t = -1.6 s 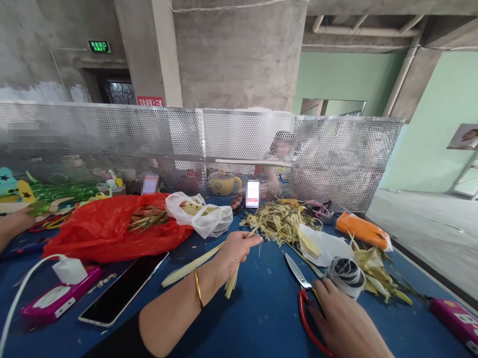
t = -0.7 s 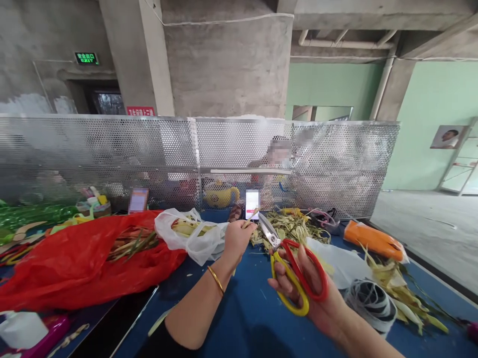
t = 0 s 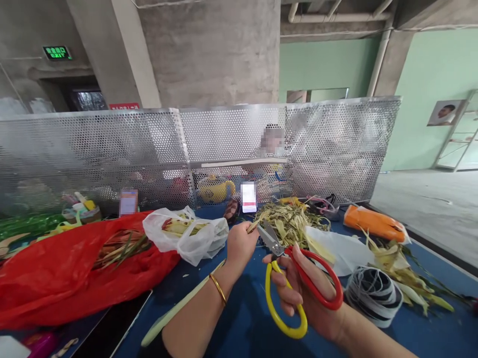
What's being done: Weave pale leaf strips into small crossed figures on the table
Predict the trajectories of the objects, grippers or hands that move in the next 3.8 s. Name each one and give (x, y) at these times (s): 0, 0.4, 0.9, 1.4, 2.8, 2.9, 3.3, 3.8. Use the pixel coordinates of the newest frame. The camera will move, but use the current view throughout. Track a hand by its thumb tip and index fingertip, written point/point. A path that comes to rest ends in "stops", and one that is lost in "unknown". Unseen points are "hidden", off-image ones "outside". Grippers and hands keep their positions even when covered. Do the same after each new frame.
scissors with red and yellow handles: (290, 268) (293, 266) (296, 284) (290, 316) stops
bunch of pale leaf strips: (251, 229) (253, 232) (260, 260) (276, 288) (270, 281) (268, 278) (270, 281) (268, 274)
left hand: (257, 227)/(257, 239) (260, 232)/(261, 240) (268, 227)/(275, 230) (263, 254)/(277, 278) (278, 291)/(283, 300) (277, 290)/(281, 297) (283, 296)/(288, 302) (274, 280)/(285, 291)
right hand: (292, 244)/(270, 262) (290, 239)/(274, 255) (300, 277)/(299, 275) (282, 280)/(272, 276) (275, 266)/(281, 256) (279, 265)/(284, 261) (270, 275)/(281, 287) (275, 270)/(268, 264)

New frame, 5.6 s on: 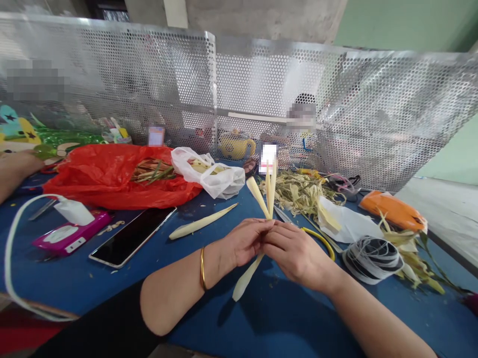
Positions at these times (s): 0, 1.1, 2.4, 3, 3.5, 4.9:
bunch of pale leaf strips: (267, 221) (273, 224) (273, 229) (278, 233) (271, 225) (257, 222)
left hand: (276, 226)/(281, 227) (274, 222)/(285, 226) (277, 221)/(285, 228) (278, 220)/(294, 234) (274, 220)/(279, 216) (263, 209)/(272, 217)
right hand: (268, 249)/(264, 259) (285, 222)/(280, 224) (292, 217)/(291, 220) (288, 221)/(296, 221) (286, 217)/(290, 226) (275, 244)/(268, 248)

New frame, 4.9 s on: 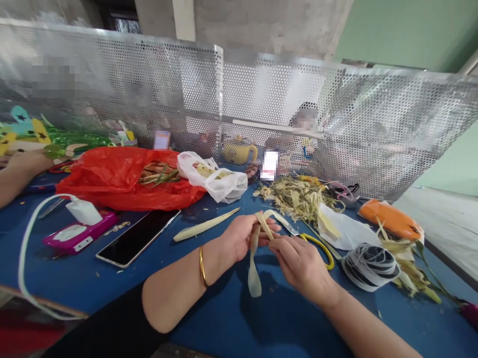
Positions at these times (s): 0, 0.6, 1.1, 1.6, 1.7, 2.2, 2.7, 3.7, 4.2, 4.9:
bunch of pale leaf strips: (259, 227) (260, 225) (277, 233) (279, 234) (280, 232) (275, 231) (269, 233) (275, 232) (278, 242) (286, 235)
left hand: (265, 214)/(274, 222) (265, 218)/(271, 215) (279, 220)/(287, 235) (283, 227)/(288, 236) (281, 231)/(290, 235) (275, 223)/(278, 221) (272, 222)/(273, 222) (272, 229)/(275, 229) (279, 232)/(273, 234) (293, 244)/(289, 250)
right hand: (277, 248)/(270, 252) (273, 246)/(268, 245) (291, 226)/(290, 237) (281, 231)/(283, 239) (282, 230)/(284, 236) (278, 236)/(283, 244) (283, 247)/(265, 232) (283, 233)/(281, 240) (278, 243)/(271, 244) (288, 226)/(290, 240)

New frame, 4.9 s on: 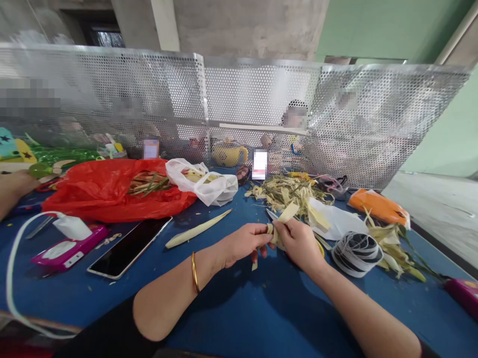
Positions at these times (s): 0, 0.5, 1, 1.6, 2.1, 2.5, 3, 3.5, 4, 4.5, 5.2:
bunch of pale leaf strips: (274, 231) (277, 230) (268, 225) (274, 224) (271, 224) (270, 225) (267, 224) (269, 223) (270, 227) (272, 230) (285, 257)
left hand: (280, 238)/(277, 244) (280, 231)/(277, 233) (268, 222)/(264, 223) (273, 229)/(269, 229) (269, 227)/(268, 226) (268, 229)/(268, 228) (267, 223)/(265, 224) (266, 225)/(266, 224) (268, 228)/(269, 227) (273, 234)/(272, 236) (285, 263)/(290, 269)
right hand: (276, 221)/(279, 235) (280, 218)/(285, 234) (281, 222)/(273, 217) (289, 207)/(286, 216) (277, 227)/(289, 240) (277, 231)/(289, 242) (265, 235)/(269, 230) (275, 222)/(273, 230) (272, 226)/(275, 235) (272, 226)/(277, 226) (291, 204)/(296, 216)

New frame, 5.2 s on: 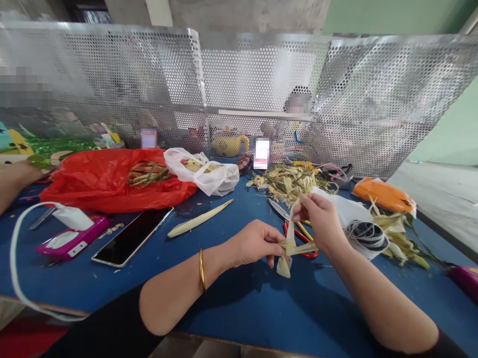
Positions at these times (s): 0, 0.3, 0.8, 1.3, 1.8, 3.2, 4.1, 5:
bunch of pale leaf strips: (288, 246) (286, 238) (267, 210) (275, 221) (263, 214) (261, 216) (275, 227) (281, 258)
left hand: (288, 252)/(293, 257) (286, 240)/(290, 249) (275, 210)/(271, 217) (281, 225)/(279, 234) (275, 215)/(269, 220) (274, 215)/(269, 221) (281, 228)/(276, 236) (293, 259)/(294, 270)
right hand: (295, 192)/(300, 205) (300, 190)/(302, 201) (304, 191)/(308, 192) (280, 206)/(283, 214) (262, 240)/(255, 236) (272, 218)/(276, 231) (272, 211)/(279, 225) (273, 214)/(282, 225)

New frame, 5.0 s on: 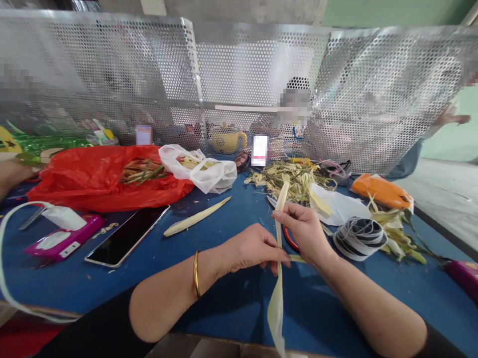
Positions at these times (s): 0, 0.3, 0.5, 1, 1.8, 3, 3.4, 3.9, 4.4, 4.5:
bunch of pale leaf strips: (279, 257) (271, 224) (264, 215) (263, 214) (263, 218) (266, 213) (265, 212) (272, 211) (270, 220) (269, 218)
left hand: (291, 257)/(293, 268) (277, 216)/(281, 233) (272, 208)/(273, 222) (268, 210)/(270, 215) (274, 214)/(273, 214) (270, 208)/(270, 219) (273, 213)/(270, 216) (275, 217)/(278, 215) (278, 222)/(280, 223) (277, 218)/(279, 224)
right hand: (272, 212)/(280, 223) (286, 200)/(288, 212) (267, 220)/(279, 234) (272, 218)/(279, 233) (267, 234)/(270, 245) (271, 209)/(275, 223) (267, 220)/(277, 235) (274, 210)/(278, 219) (277, 214)/(276, 222) (277, 215)/(275, 223)

